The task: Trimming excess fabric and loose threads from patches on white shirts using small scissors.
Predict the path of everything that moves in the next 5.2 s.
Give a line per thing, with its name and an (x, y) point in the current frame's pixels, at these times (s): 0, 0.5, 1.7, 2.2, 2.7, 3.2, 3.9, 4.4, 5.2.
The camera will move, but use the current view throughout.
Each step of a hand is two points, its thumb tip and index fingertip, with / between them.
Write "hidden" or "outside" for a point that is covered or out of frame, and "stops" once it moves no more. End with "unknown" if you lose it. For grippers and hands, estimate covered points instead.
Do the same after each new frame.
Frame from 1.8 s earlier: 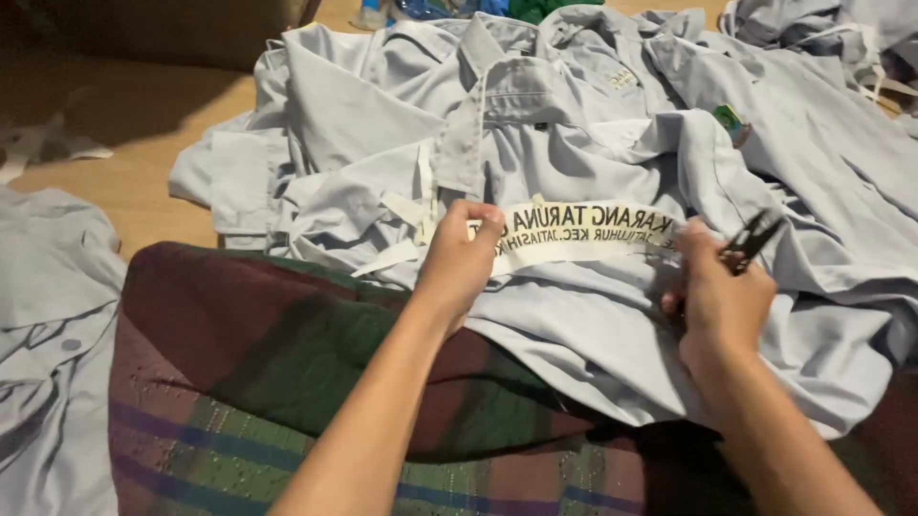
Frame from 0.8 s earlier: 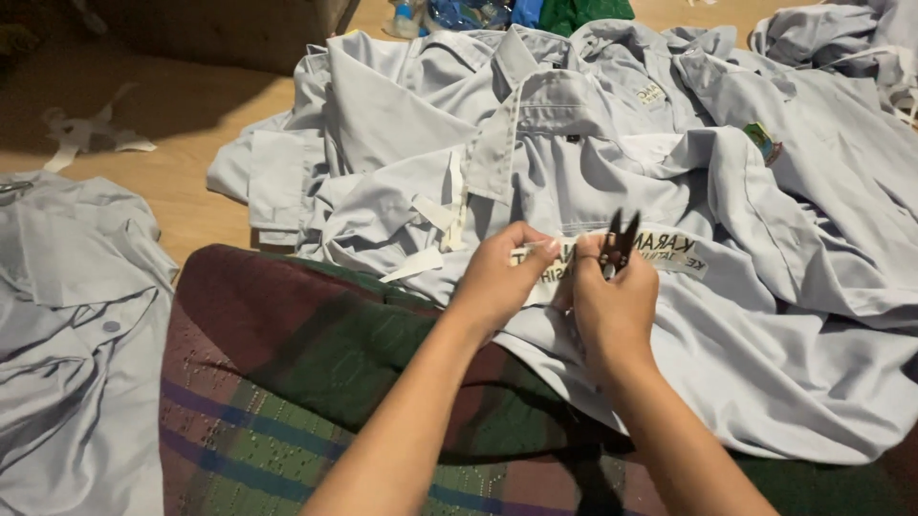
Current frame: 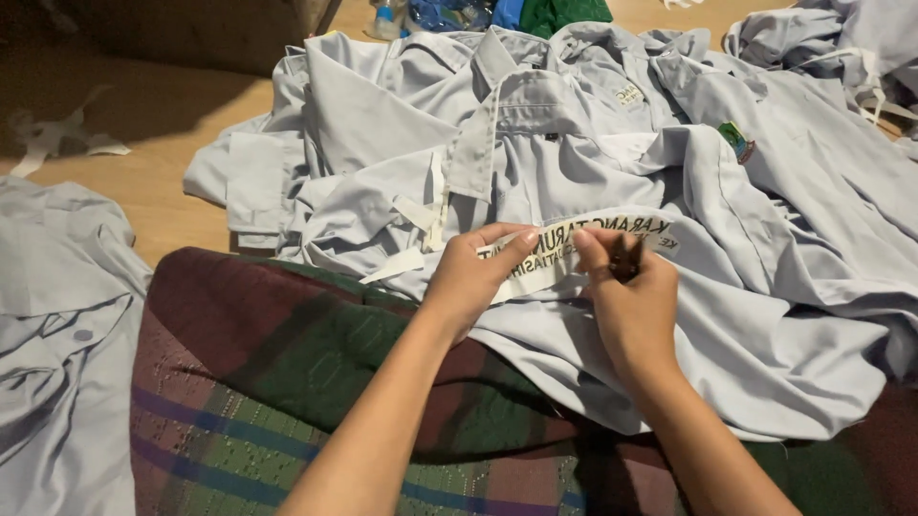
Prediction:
small black thread snips: (625, 258) (574, 238) (610, 235) (668, 267) (670, 255) (610, 229) (605, 244) (597, 233) (630, 256)
white shirt with embroidered lettering patch: (588, 272) (587, 276) (569, 276) (572, 272) (570, 275) (561, 274) (561, 281) (561, 279) (555, 274)
left hand: (533, 237)/(532, 232) (543, 251)/(539, 241) (536, 239)/(537, 237) (501, 216)/(495, 220) (528, 221)/(521, 228) (541, 237)/(534, 233) (536, 237)/(531, 236) (542, 226)/(530, 231) (517, 223)/(510, 231)
right hand: (576, 240)/(580, 236) (553, 241)/(559, 250) (540, 237)/(553, 243) (610, 246)/(605, 255) (623, 244)/(616, 261) (541, 230)/(553, 242) (565, 250)/(558, 263) (547, 231)/(545, 245) (599, 237)/(580, 257)

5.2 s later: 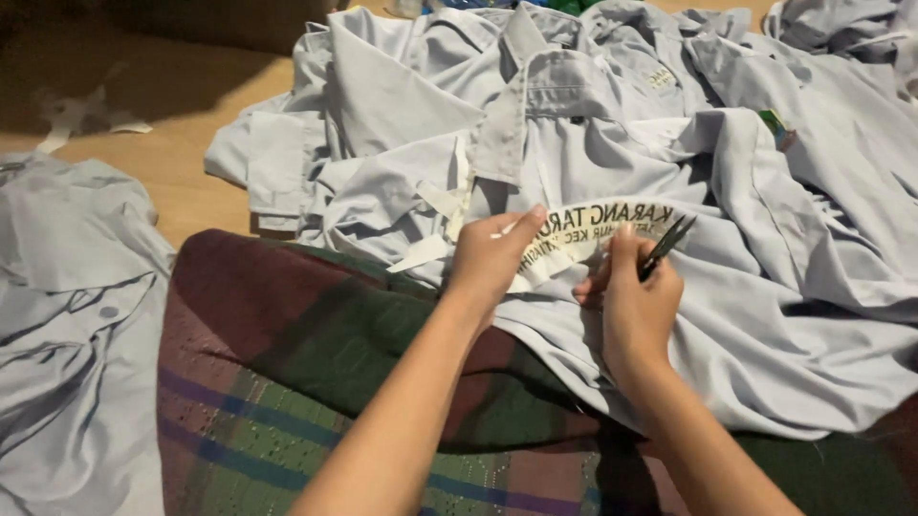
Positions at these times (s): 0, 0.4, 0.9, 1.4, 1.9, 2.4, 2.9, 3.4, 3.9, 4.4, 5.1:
small black thread snips: (661, 249) (604, 268) (687, 245) (731, 249) (724, 261) (744, 281) (746, 272) (756, 286) (784, 291) (789, 293) (820, 284)
white shirt with embroidered lettering patch: (581, 265) (588, 267) (583, 264) (617, 265) (628, 257) (629, 259) (601, 252) (599, 259) (618, 256) (614, 260) (628, 255)
left hand: (544, 212)/(535, 220) (553, 257)/(543, 231) (492, 241)/(505, 210) (668, 274)/(665, 245) (689, 235)/(666, 241) (539, 213)/(530, 229) (474, 229)/(456, 211) (481, 181)/(479, 169) (711, 298)/(690, 287) (752, 260)/(699, 265) (737, 269)/(725, 279)
right hand: (629, 229)/(607, 249) (554, 260)/(565, 225) (652, 230)/(642, 235) (680, 242)/(697, 237) (694, 244)/(684, 249) (730, 255)/(728, 276) (730, 254)/(721, 267) (738, 263)/(740, 278) (749, 276)/(736, 285) (739, 284)/(747, 281) (855, 266)/(780, 265)

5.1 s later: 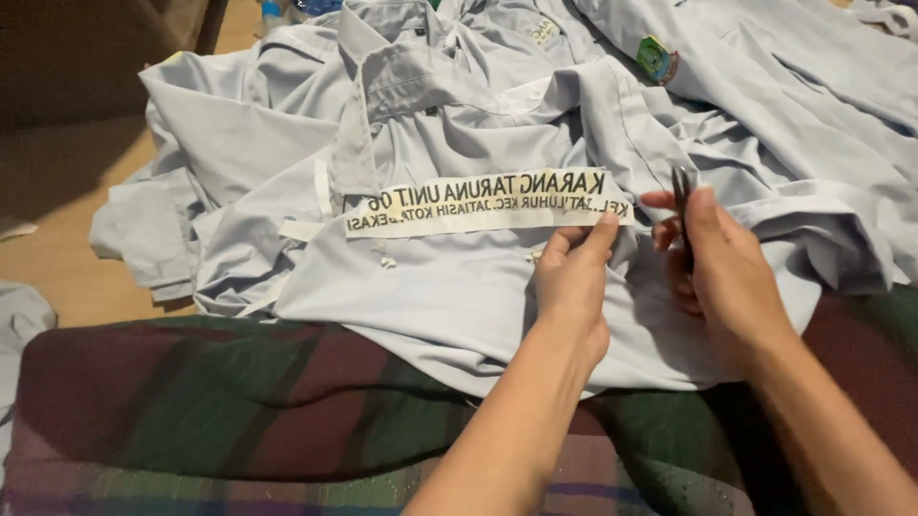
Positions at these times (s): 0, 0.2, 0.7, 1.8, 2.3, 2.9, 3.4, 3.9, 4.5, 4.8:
small black thread snips: (684, 215) (643, 219) (632, 213) (631, 220) (621, 215) (617, 213) (617, 207) (623, 209) (610, 201) (606, 205)
left hand: (608, 221)/(603, 232) (595, 219)/(592, 224) (592, 221)/(587, 220) (581, 220)/(588, 227) (595, 224)/(603, 234) (596, 220)/(607, 231) (587, 216)/(600, 223) (602, 212)/(616, 228) (601, 214)/(613, 224) (597, 213)/(609, 223)
right hand: (705, 188)/(648, 204) (639, 248)/(631, 201) (644, 231)/(626, 185) (654, 240)/(627, 205) (642, 229)/(614, 193) (640, 228)/(610, 189) (635, 219)/(615, 174) (647, 229)/(624, 194) (627, 220)/(606, 185) (628, 221)/(608, 195)

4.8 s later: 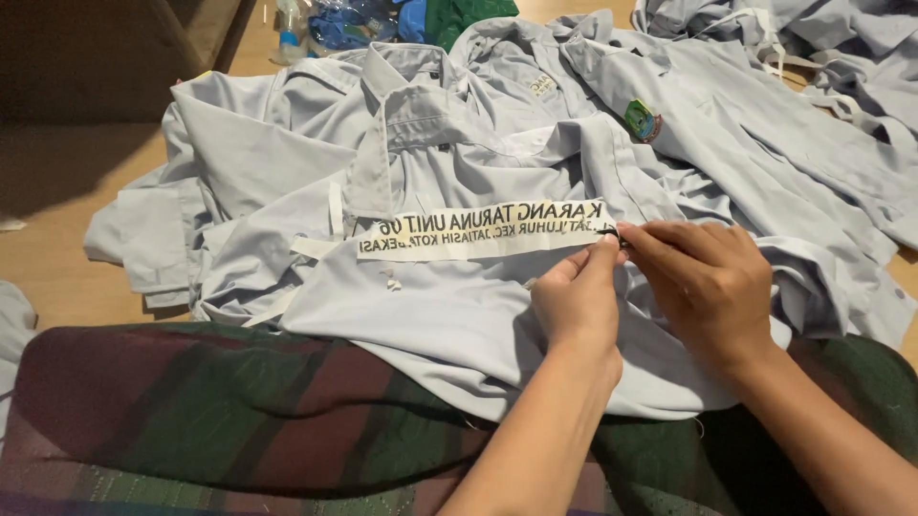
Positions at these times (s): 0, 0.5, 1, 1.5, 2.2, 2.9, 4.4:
small black thread snips: (617, 236) (614, 242) (597, 232) (600, 240) (613, 274) (623, 281) (628, 271)
left hand: (608, 242)/(616, 253) (591, 239)/(598, 247) (611, 252)/(614, 258) (610, 259)/(617, 273) (423, 227)/(435, 218) (340, 210)/(322, 210) (575, 264)/(558, 255)
right hand: (635, 253)/(620, 227) (630, 257)/(606, 226) (620, 259)/(596, 224) (627, 262)/(597, 234) (604, 293)/(601, 260) (606, 291)/(601, 255) (636, 296)/(631, 253)

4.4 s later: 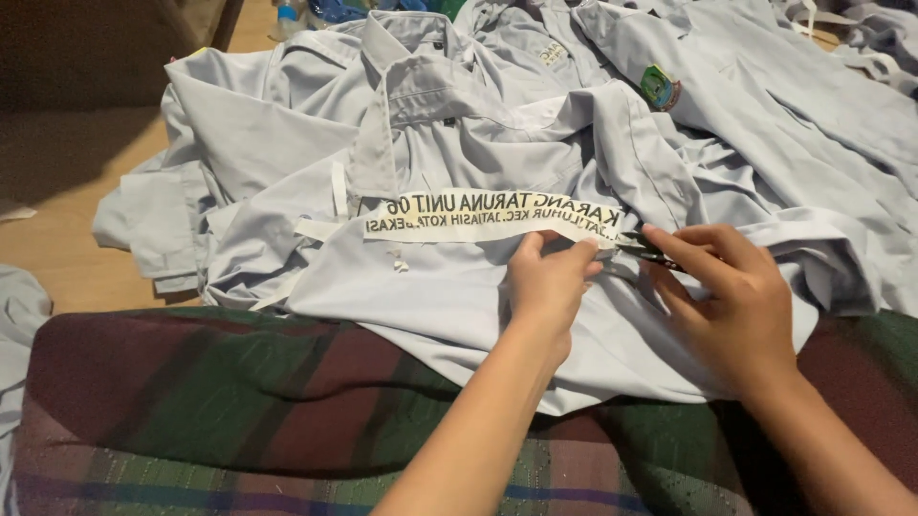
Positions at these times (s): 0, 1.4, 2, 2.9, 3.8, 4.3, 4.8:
small black thread snips: (645, 251) (629, 243) (618, 238) (607, 230) (577, 219) (569, 222) (543, 228)
white shirt with embroidered lettering patch: (514, 248) (507, 243) (511, 242) (512, 244) (502, 246) (494, 248) (493, 250)
left hand: (589, 245)/(571, 237) (596, 248)/(564, 227) (609, 252)/(576, 232) (615, 275)/(583, 248) (611, 284)/(594, 271) (606, 286)/(590, 257) (608, 298)/(590, 277)
right hand: (654, 277)/(648, 232) (638, 264)/(614, 229) (641, 268)/(616, 227) (632, 262)/(602, 217) (606, 242)/(570, 211) (588, 236)/(565, 213) (574, 237)/(535, 221)

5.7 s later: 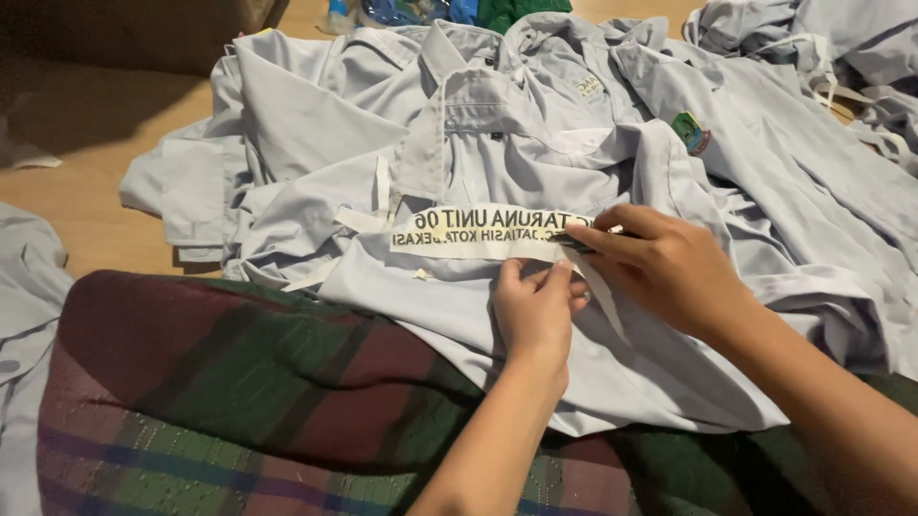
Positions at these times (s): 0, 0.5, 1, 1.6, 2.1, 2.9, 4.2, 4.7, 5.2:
small black thread snips: (574, 239) (579, 247) (571, 247) (562, 243) (556, 242) (543, 238) (548, 272) (568, 279) (589, 296)
left hand: (562, 265)/(537, 259) (552, 241)/(550, 258) (546, 255)/(518, 257) (554, 258)/(499, 251) (562, 266)/(509, 248) (584, 279)/(520, 258) (503, 258)/(508, 270) (502, 251)/(494, 262) (507, 261)/(491, 255)
right hand: (594, 252)/(575, 231) (596, 257)/(572, 233) (586, 264)/(570, 238) (592, 259)/(568, 243) (588, 258)/(558, 235) (577, 264)/(543, 229) (552, 288)/(531, 252) (541, 293)/(546, 260) (563, 306)/(548, 286)

